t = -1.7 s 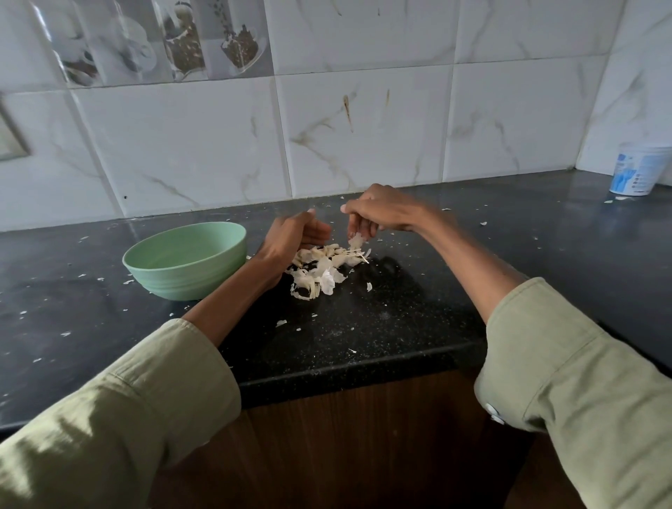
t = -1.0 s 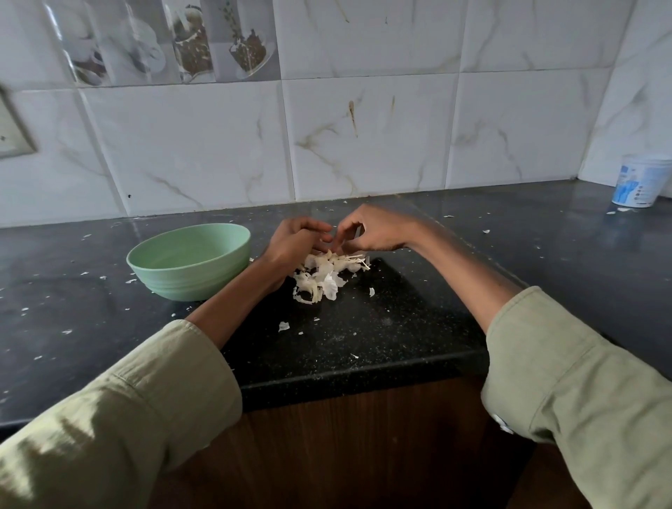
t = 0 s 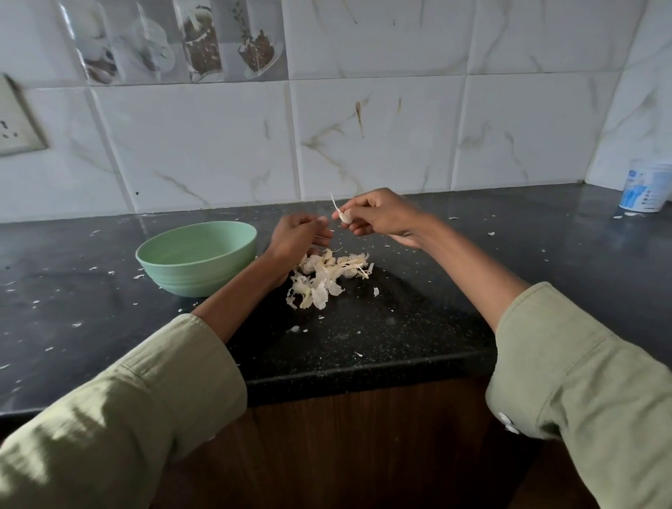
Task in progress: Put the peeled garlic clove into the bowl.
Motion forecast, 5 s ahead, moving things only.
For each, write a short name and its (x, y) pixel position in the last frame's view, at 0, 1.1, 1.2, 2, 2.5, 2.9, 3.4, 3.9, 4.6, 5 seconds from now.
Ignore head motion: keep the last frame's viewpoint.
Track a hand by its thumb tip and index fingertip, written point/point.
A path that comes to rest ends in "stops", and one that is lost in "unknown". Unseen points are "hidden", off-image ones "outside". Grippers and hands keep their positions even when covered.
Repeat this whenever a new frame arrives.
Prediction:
garlic clove: (345, 217) (333, 225) (330, 226) (319, 225) (325, 226) (333, 239) (336, 245) (340, 205) hidden hidden
left hand: (323, 220)/(327, 228) (339, 237)/(327, 229) (338, 238)/(326, 234) (321, 227)/(314, 220) (317, 247)/(316, 226) (327, 250)/(325, 240) (311, 237)/(319, 235) (316, 235)/(322, 237) (321, 238)/(323, 240) (331, 240)/(328, 239)
right hand: (348, 218)/(340, 217) (330, 219)/(337, 210) (326, 220)/(333, 211) (344, 235)/(335, 216) (326, 230)/(331, 223) (340, 238)/(336, 235) (334, 251)/(335, 247) (339, 204)/(346, 204) (348, 187)/(350, 190) (347, 240)/(346, 240)

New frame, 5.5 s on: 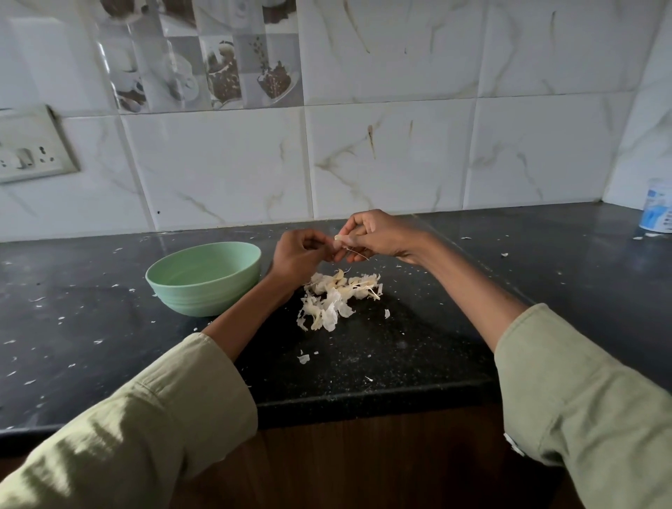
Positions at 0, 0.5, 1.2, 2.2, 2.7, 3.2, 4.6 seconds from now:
right hand: (344, 242)/(343, 242) (341, 238)/(341, 238) (339, 245)/(336, 232) (349, 245)/(346, 236) (354, 244)/(351, 236) (358, 264)/(356, 260) (340, 237)/(344, 231)

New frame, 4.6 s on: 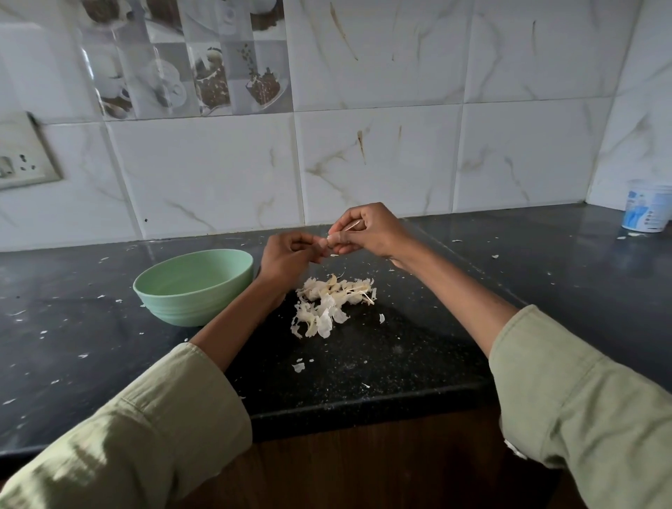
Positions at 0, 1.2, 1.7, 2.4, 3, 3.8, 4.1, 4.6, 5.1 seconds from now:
garlic clove: (324, 242) (327, 234) (328, 234) (328, 239) (334, 238) (342, 239) (336, 244) (330, 246) (325, 246)
left hand: (324, 245)/(322, 246) (318, 237)/(322, 243) (317, 238)/(320, 242) (334, 242)/(329, 250) (330, 250)/(336, 259) (321, 250)/(335, 259) (339, 245)/(333, 254) (332, 249)/(329, 253) (323, 246)/(323, 250)
right hand: (332, 242)/(336, 236) (333, 240)/(330, 232) (335, 235)/(330, 233) (333, 238)/(334, 235) (334, 239)/(331, 236) (346, 240)/(341, 236) (338, 245)/(338, 239) (339, 243)/(335, 240) (331, 245)/(331, 243)

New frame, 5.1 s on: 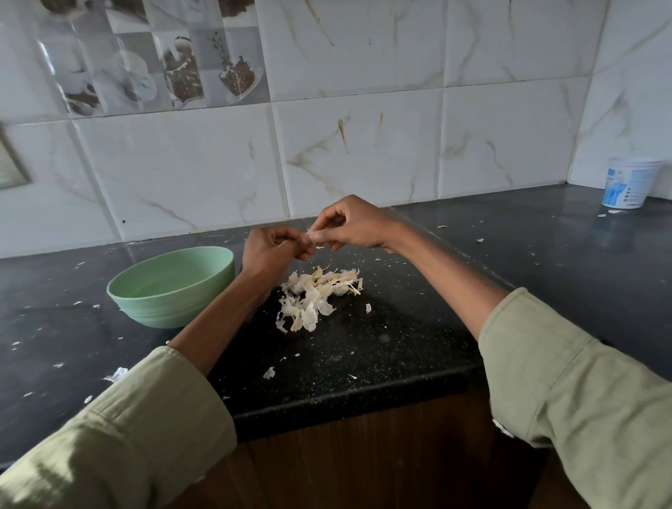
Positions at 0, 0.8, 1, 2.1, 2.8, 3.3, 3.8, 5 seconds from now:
garlic clove: (309, 238) (313, 238) (310, 232) (320, 223) (314, 235) (317, 231) (318, 227) (311, 222)
left hand: (307, 238)/(307, 242) (303, 237)/(307, 242) (300, 230)/(302, 239) (322, 242)/(312, 235) (315, 241)/(312, 248) (314, 240)/(315, 243) (312, 235)/(314, 239) (304, 224)/(306, 230)
right hand: (314, 237)/(315, 235) (315, 242)/(320, 236) (316, 237)/(319, 232) (324, 224)/(320, 222) (315, 232)/(319, 232) (319, 226)/(321, 233) (320, 224)/(321, 231) (315, 220)/(317, 220)

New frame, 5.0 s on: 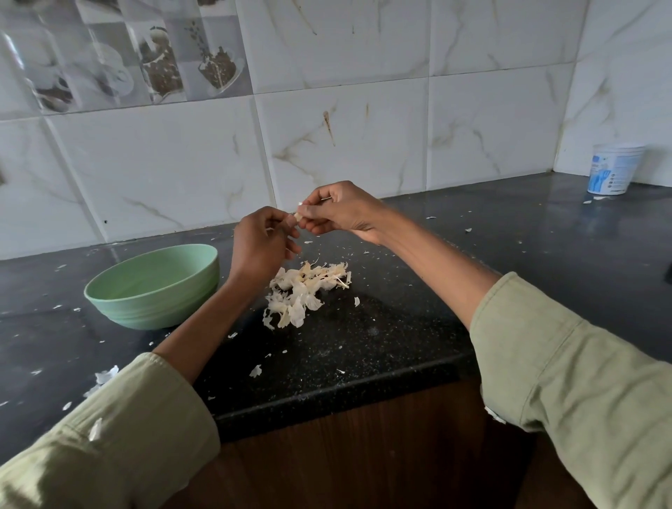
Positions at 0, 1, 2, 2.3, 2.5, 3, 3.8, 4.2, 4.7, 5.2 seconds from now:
left hand: (289, 218)/(292, 225) (287, 221)/(295, 222) (303, 226)/(297, 229) (301, 227)/(298, 232) (301, 225)/(299, 230) (299, 223)/(295, 222) (292, 223)/(294, 227) (299, 217)/(299, 214) stops

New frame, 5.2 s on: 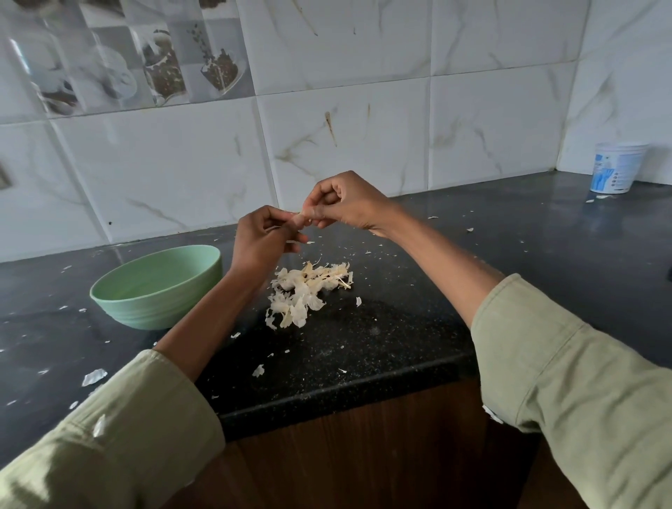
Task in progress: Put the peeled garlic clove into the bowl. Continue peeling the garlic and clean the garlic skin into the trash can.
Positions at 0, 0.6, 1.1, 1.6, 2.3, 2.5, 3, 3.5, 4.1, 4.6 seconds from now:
small garlic clove: hidden hidden (307, 271) (322, 249) (317, 237) (320, 227) (325, 244) (315, 207) (309, 236) (302, 232)
left hand: (301, 219)/(293, 225) (229, 198)/(224, 215) (208, 230)/(210, 231) (296, 235)/(302, 237) (302, 235)/(301, 243) (300, 235)/(300, 243) (294, 235)/(299, 244) (295, 236)/(299, 246) (309, 242)/(303, 243) (302, 236)/(298, 236)
right hand: (310, 216)/(311, 213) (320, 243)/(321, 241) (309, 269)/(307, 261) (324, 250)/(320, 243) (320, 244)/(319, 234) (321, 233)/(321, 227) (323, 251)/(327, 246) (318, 208)/(324, 208) (312, 235)/(314, 232) (309, 233)/(311, 225)

